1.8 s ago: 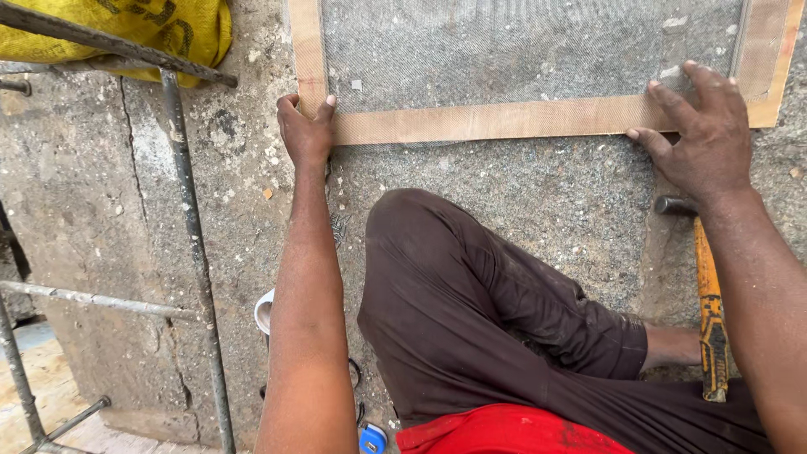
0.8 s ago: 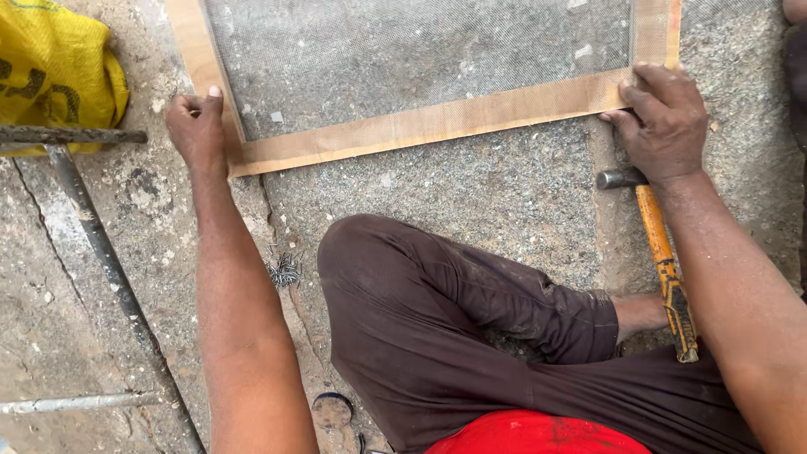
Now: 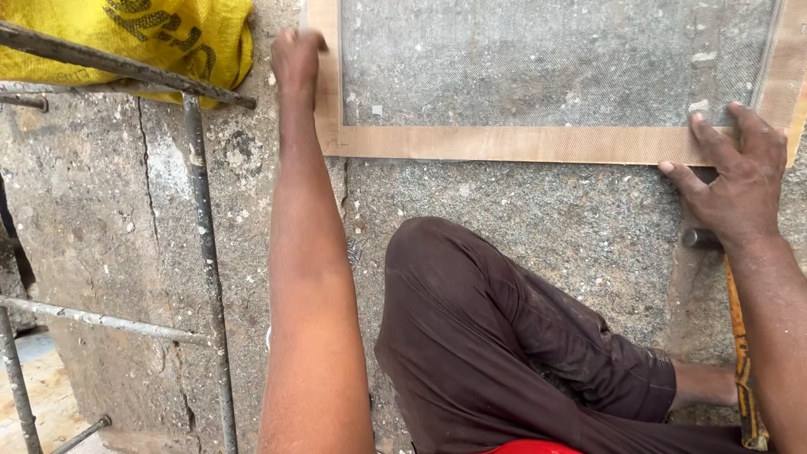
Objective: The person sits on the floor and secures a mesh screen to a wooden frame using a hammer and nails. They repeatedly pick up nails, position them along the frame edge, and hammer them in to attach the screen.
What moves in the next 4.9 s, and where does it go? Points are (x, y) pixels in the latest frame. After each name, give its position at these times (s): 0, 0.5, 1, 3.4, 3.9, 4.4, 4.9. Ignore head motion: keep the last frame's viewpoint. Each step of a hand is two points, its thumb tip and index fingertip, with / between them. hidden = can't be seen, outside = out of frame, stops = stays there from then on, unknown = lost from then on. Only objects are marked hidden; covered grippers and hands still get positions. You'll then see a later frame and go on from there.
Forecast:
hammer with orange handle: (735, 309) (735, 309) (735, 309) (735, 309) (735, 309) (735, 309) (723, 328)
wire mesh screen: (549, 63) (562, 46) (567, 52) (542, 102) stops
small metal nail: hidden hidden hidden hidden hidden (328, 255) (751, 153)
right hand: (665, 175)/(702, 134) (672, 166)/(709, 125) (677, 160)/(714, 119) (684, 346)/(705, 308) (700, 338)/(717, 300) (702, 333)/(720, 295) (681, 334)/(732, 278)

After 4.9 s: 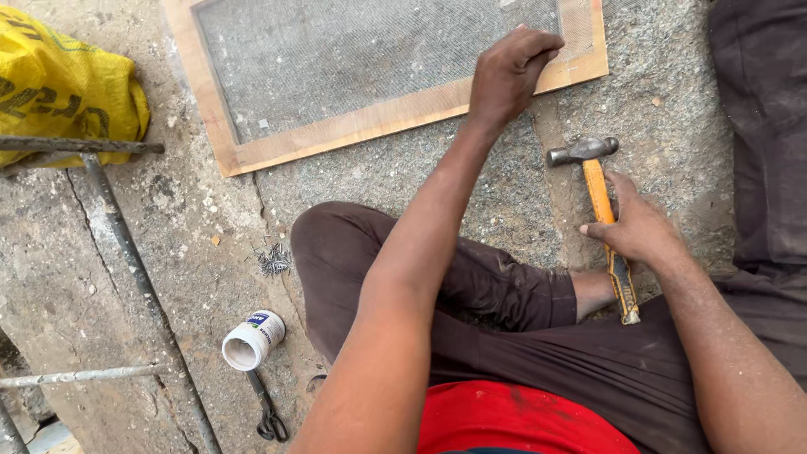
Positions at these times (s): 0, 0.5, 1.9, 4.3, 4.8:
hammer with orange handle: (603, 212) (612, 209) (639, 92) (623, 217) (612, 217)
left hand: (558, 47)/(562, 42) (561, 53)/(563, 47) (532, 55)/(548, 6) (294, 260)/(292, 257) (358, 145)/(357, 132)
right hand: (580, 231)/(610, 169) (599, 218)/(614, 177) (636, 131)/(654, 73) (602, 239)/(611, 193) (597, 233)/(606, 185)

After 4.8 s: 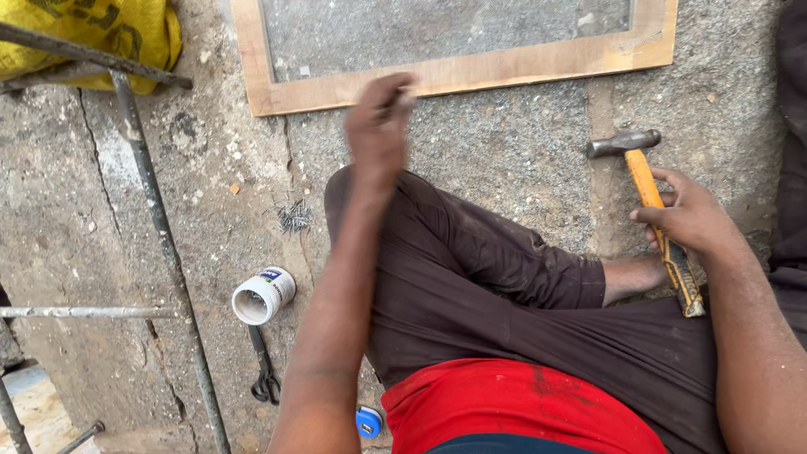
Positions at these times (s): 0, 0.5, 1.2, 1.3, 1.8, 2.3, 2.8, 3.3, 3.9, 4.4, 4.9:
hammer with orange handle: (653, 202) (661, 185) (654, 175) (654, 175) (654, 175) (654, 175) (654, 175) (654, 175) (654, 175) (654, 175) (701, 118)
wire mesh screen: (448, 28) (448, 28) outside outside (449, 0) (464, 7) (461, 12) outside outside (436, 15) (436, 15)
small metal nail: (409, 96) (590, 34) hidden hidden hidden hidden hidden (574, 17) (582, 30) (591, 35) (595, 26)
left hand: (410, 97)/(412, 82) (587, 37)/(593, 30) outside outside outside (245, 2)/(244, 8) (243, 4)/(239, 4) (574, 17)/(580, 5) (583, 29)/(584, 30) (591, 30)/(594, 28) (591, 36)/(591, 2)
right hand: (635, 217)/(647, 171) (639, 206)/(651, 164) (583, 68)/(598, 33) (588, 69)/(602, 36) (598, 72)/(606, 37) (592, 52)/(594, 30) (572, 31)/(576, 12) (570, 47)/outside (571, 56)/outside (640, 210)/(674, 150) (676, 156)/(717, 86)

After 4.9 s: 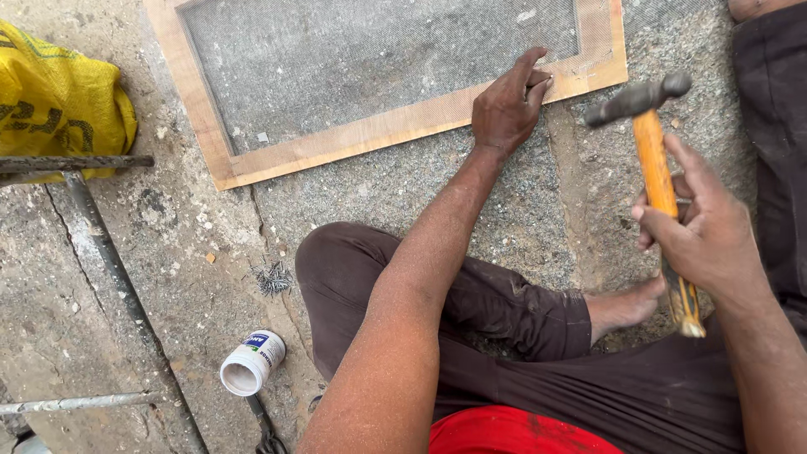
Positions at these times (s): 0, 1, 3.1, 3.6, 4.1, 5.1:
hammer with orange handle: (658, 183) (625, 125) hidden (618, 241) (615, 241) (609, 199)
small metal nail: hidden hidden (277, 269) (257, 258) (476, 111) (508, 90)
left hand: (547, 88)/(542, 59) (530, 101)/(530, 49) (277, 271)/(275, 272) (257, 257)/(257, 252) (474, 113)/(476, 109) (508, 96)/(506, 81)
right hand: (639, 218)/(670, 146) (614, 159)/(629, 110) unknown

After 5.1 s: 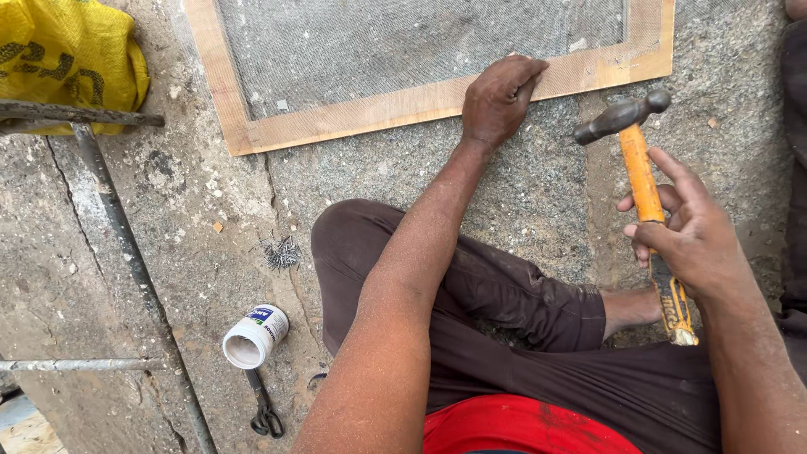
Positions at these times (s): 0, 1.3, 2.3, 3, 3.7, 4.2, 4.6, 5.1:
hammer with orange handle: (647, 195) (652, 140) (602, 132) (621, 131) (621, 132) (614, 141) (618, 157) (641, 253)
small metal nail: (542, 73) (573, 59) (549, 82) hidden hidden hidden hidden hidden
left hand: (541, 79)/(542, 63) (571, 67)/(572, 49) (549, 75)/(545, 43) (520, 117)/(523, 87) (513, 110)/(530, 83) (515, 114)/(525, 86) (508, 118)/(524, 90) (287, 215)/(287, 216)
right hand: (628, 234)/(651, 155) (634, 173)/(662, 117) (608, 156)/(614, 109) (606, 169)/(619, 130) (616, 166)/(627, 114) (621, 158)/(615, 114) (616, 176)/(623, 133) (626, 269)/(632, 277)

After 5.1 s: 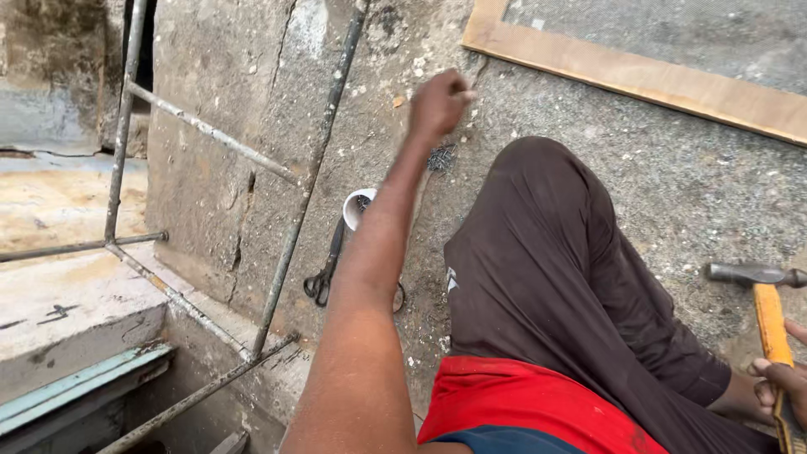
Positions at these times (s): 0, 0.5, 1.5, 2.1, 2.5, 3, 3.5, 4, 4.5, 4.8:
hammer with orange handle: (775, 343) (778, 329) (763, 323) (773, 326) outside outside outside outside outside outside
small metal nail: hidden hidden hidden (471, 83) outside outside outside outside outside outside
left hand: (477, 95)/(474, 96) (426, 131)/(425, 134) (427, 152)/(431, 150) (476, 87)/(473, 66) outside outside outside outside outside outside
right hand: (746, 348)/(743, 360) (742, 339)/(739, 353) (720, 323)/(727, 318) (731, 291)/(754, 252) (780, 352)/outside (787, 346)/outside outside outside outside outside

